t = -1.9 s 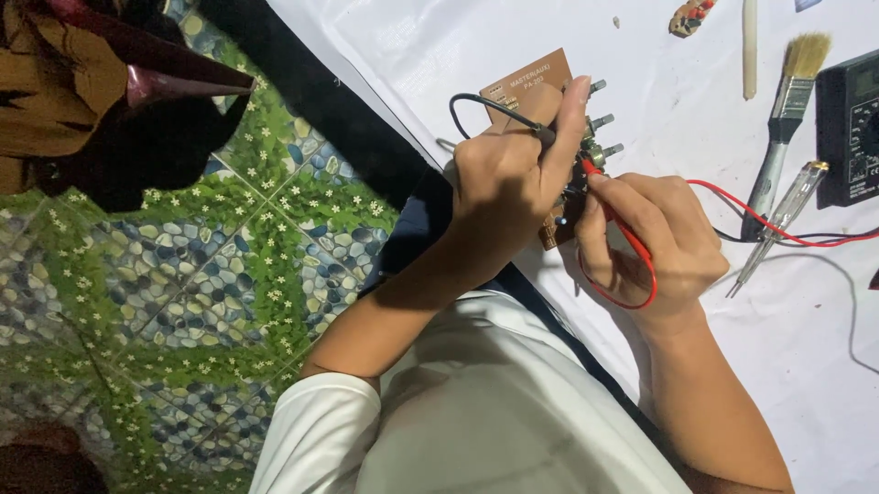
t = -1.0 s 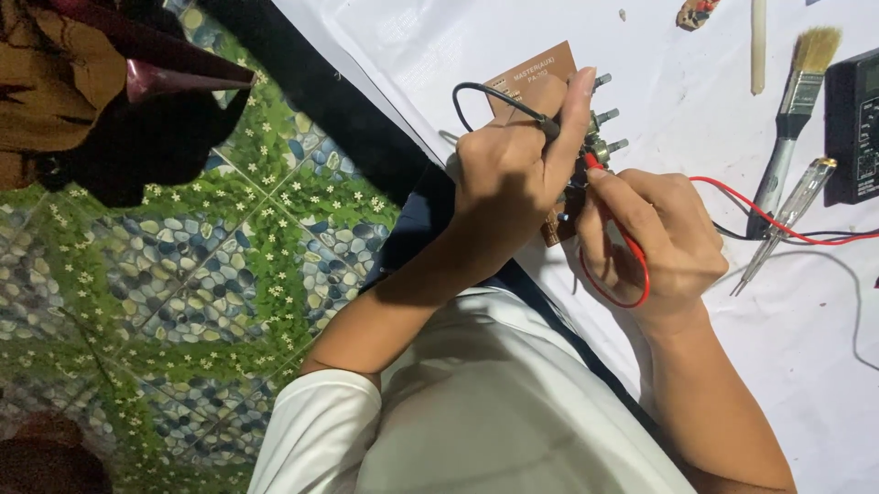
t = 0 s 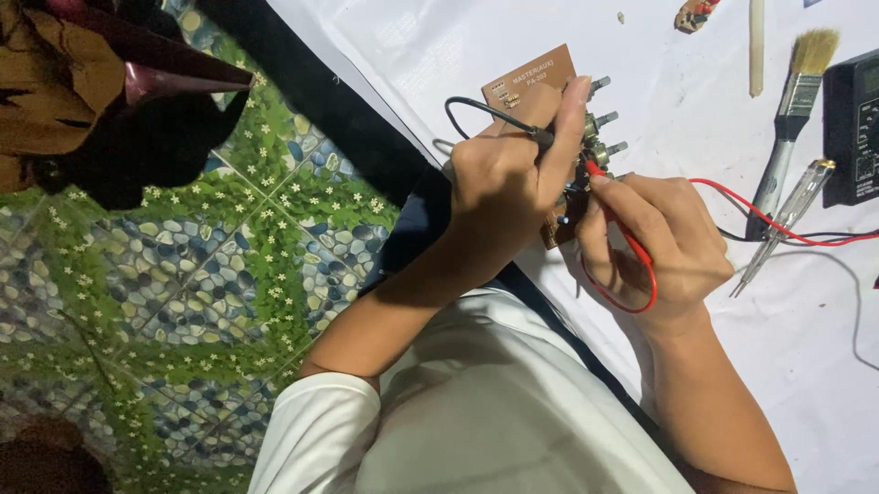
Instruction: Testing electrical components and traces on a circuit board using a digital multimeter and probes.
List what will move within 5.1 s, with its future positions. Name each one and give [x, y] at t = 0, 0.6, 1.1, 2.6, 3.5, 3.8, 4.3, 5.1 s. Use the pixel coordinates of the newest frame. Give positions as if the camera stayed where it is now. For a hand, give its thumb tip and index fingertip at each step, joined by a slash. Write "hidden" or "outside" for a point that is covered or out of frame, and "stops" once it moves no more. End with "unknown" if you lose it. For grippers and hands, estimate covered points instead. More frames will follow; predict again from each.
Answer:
red multimeter probe: [608, 198] [608, 197] [607, 198] [616, 207] [627, 222] [633, 241] [629, 228] [626, 226]
black multimeter probe: [547, 139] [555, 122] [561, 101] [555, 120] [540, 137] [539, 152] [549, 151] [535, 148]
left hand: [565, 93]/[575, 79] [595, 91]/[530, 172] [597, 70]/[535, 145] [598, 93]/[536, 161] [570, 101]/[546, 169] [579, 114]/[559, 153] [585, 115]/[551, 171] [573, 109]/[551, 174]
right hand: [629, 207]/[604, 188] [622, 186]/[600, 185] [618, 188]/[599, 185] [631, 197]/[611, 194] [606, 210]/[610, 209] [618, 239]/[623, 219] [617, 221]/[614, 207] [605, 210]/[599, 208]

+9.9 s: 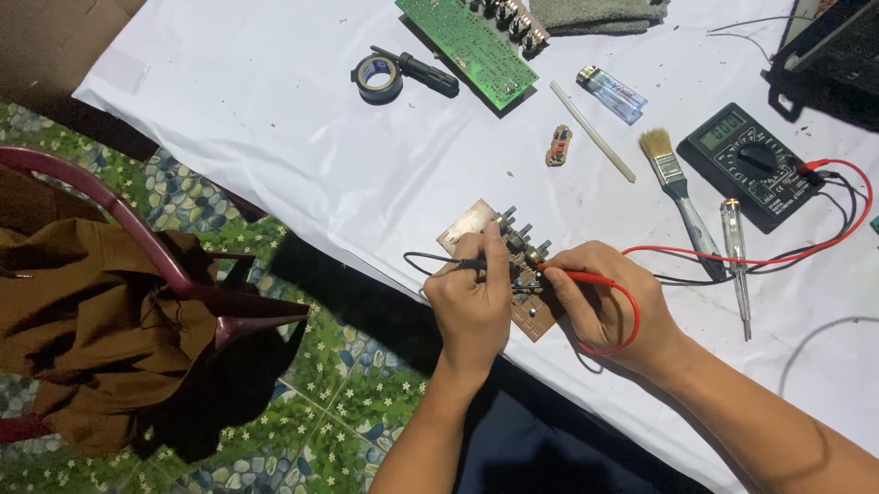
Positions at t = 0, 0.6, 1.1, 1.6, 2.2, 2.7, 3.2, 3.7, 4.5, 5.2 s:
red multimeter probe: [571, 273] [574, 270] [573, 265] [638, 287] [813, 343] [832, 354] outside [832, 405] [823, 477] [826, 436]
black multimeter probe: [478, 265] [482, 266] [481, 264] [551, 256] [748, 279] [744, 284] [714, 326] [707, 386] [638, 361] [699, 406]
left hand: [490, 232]/[502, 279] [495, 231]/[505, 279] [495, 231]/[505, 279] [582, 231]/[557, 295] [792, 270]/[737, 302] [798, 276]/[742, 307] [772, 316]/[744, 355] [739, 363]/[732, 393] [657, 345]/[663, 357] [732, 398]/[747, 421]
right hand: [549, 269]/[547, 268] [553, 263]/[553, 267] [554, 257]/[553, 266] [614, 279]/[613, 281] [790, 334]/[774, 331] [800, 335]/[791, 337] [869, 371]/[840, 348] [798, 399]/[800, 378] [775, 466]/[770, 462] [736, 435]/[779, 415]

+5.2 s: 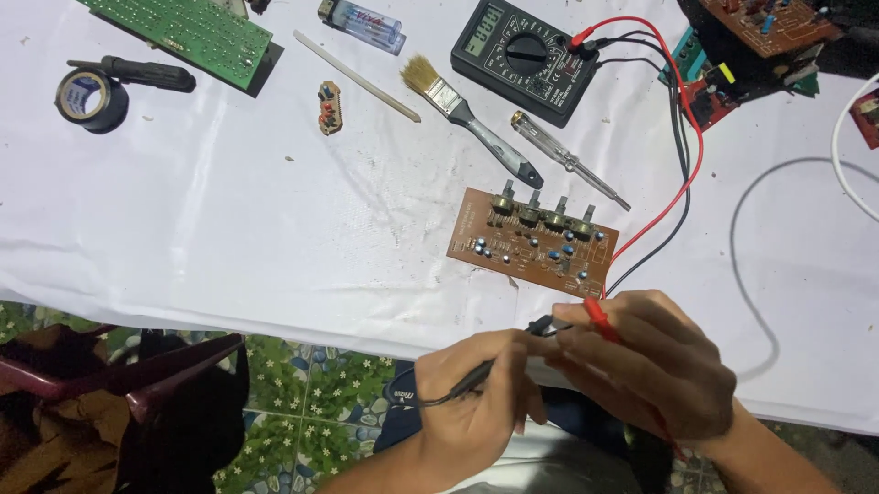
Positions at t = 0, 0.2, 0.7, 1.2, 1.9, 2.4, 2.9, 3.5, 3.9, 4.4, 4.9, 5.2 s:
red multimeter probe: [614, 338] [590, 334] [571, 339] [612, 336] [599, 343] [604, 268] [526, 198] stops
black multimeter probe: [497, 358] [498, 368] [502, 404] [516, 361] [524, 398] [419, 327] [395, 263] [411, 253] stops
left hand: [516, 344]/[547, 351] [496, 372]/[547, 361] [495, 418]/[560, 355] [522, 396]/[516, 409] [568, 414]/[537, 399] [433, 294]/[457, 308] [379, 222]/[403, 265] [397, 218]/[413, 261] stops
right hand: [552, 361]/[569, 337] [547, 363]/[549, 329] [543, 380]/[533, 334] [570, 348]/[566, 333] [579, 365]/[552, 340] [576, 273]/[537, 221] [509, 197]/[501, 199] [499, 195]/[509, 201] [495, 194]/[505, 202] [500, 192]/[507, 206] stops

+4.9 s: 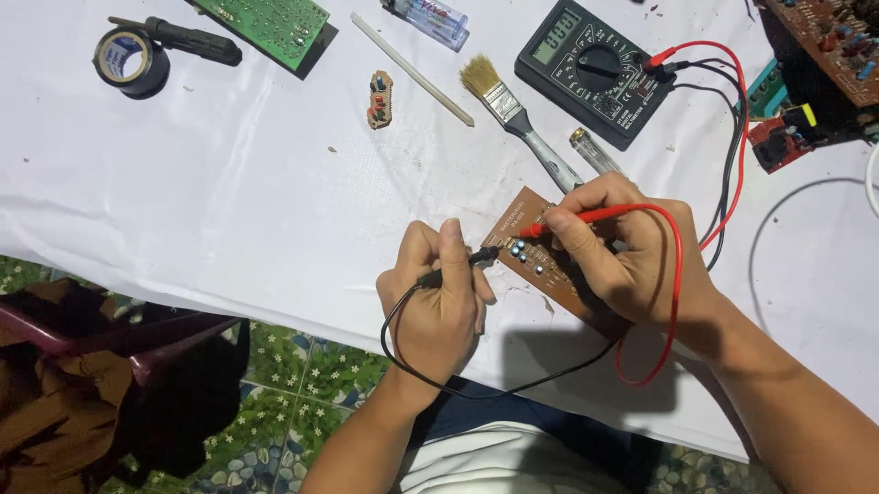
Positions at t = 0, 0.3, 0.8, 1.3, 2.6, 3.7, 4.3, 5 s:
red multimeter probe: [577, 218] [576, 219] [581, 217] [576, 222] [576, 228] [570, 233] [572, 236] [648, 129]
left hand: [451, 226]/[460, 273] [450, 228]/[459, 275] [449, 230]/[457, 273] [443, 247]/[455, 289] [457, 237]/[468, 289] stops
right hand: [555, 215]/[558, 227] [558, 216]/[558, 229] [569, 209]/[569, 220] [559, 214]/[564, 223] [561, 222]/[561, 229] [552, 232]/[554, 253] [549, 234]/[550, 247] [637, 134]/[610, 115]

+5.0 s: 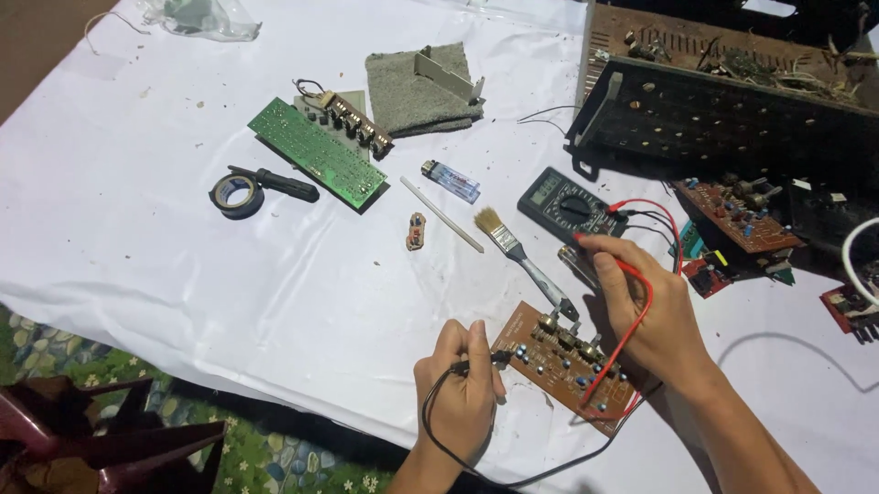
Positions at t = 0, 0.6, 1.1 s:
red multimeter probe: [607, 255] [562, 341] [594, 329]
right hand: [600, 258]/[581, 246] [555, 341]/[551, 346] [584, 334]/[579, 325]

